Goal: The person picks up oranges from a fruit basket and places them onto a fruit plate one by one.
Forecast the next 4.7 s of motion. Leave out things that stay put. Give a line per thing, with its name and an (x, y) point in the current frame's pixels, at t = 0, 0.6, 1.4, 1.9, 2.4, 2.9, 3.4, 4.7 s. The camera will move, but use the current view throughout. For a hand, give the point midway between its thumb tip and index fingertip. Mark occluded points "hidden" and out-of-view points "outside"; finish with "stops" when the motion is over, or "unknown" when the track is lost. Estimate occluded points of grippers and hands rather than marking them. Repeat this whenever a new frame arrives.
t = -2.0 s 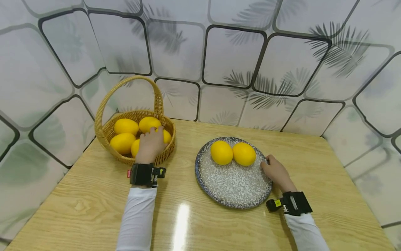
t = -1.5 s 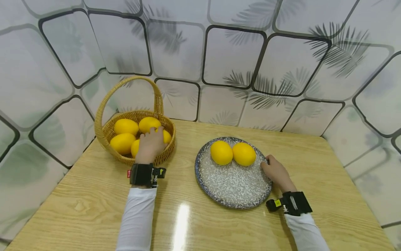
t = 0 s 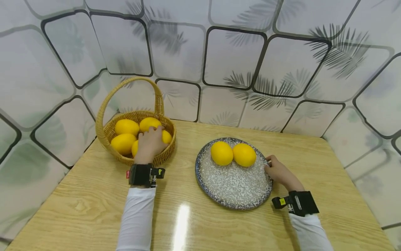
yellow-orange citrus fruit: (163, 138) (162, 133) (201, 150) (208, 160) (210, 161) (209, 161) stops
left hand: (166, 135) (166, 129) (204, 146) (211, 155) (214, 154) (214, 155) (212, 155) (176, 134)

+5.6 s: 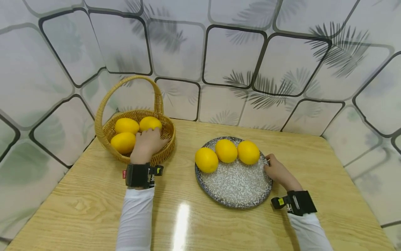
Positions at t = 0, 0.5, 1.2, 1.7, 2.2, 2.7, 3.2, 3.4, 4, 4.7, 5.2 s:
left hand: (163, 137) (155, 141) (155, 142) (155, 143) (153, 143) (156, 142) (158, 143) (158, 143) (155, 143) (155, 137) (157, 134)

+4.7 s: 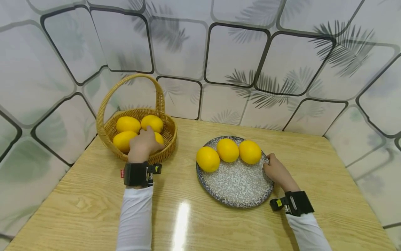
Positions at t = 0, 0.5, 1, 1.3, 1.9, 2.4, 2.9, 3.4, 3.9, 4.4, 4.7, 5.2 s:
yellow-orange citrus fruit: (154, 142) (155, 140) (157, 139) (157, 139) (159, 142) (159, 143) (156, 141) (160, 133) (190, 136) (227, 152) (230, 156) (234, 167)
left hand: (157, 136) (158, 133) (161, 132) (161, 132) (165, 135) (166, 137) (159, 138) (164, 130) (194, 135) (228, 152) (234, 157) (239, 166)

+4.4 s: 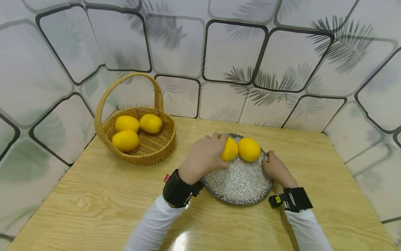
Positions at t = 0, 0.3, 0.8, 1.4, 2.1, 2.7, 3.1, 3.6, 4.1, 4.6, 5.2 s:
yellow-orange citrus fruit: (226, 150) (229, 154) (233, 164) (232, 168) stops
left hand: (226, 150) (233, 155) (238, 164) (235, 169) (236, 167) (236, 167) stops

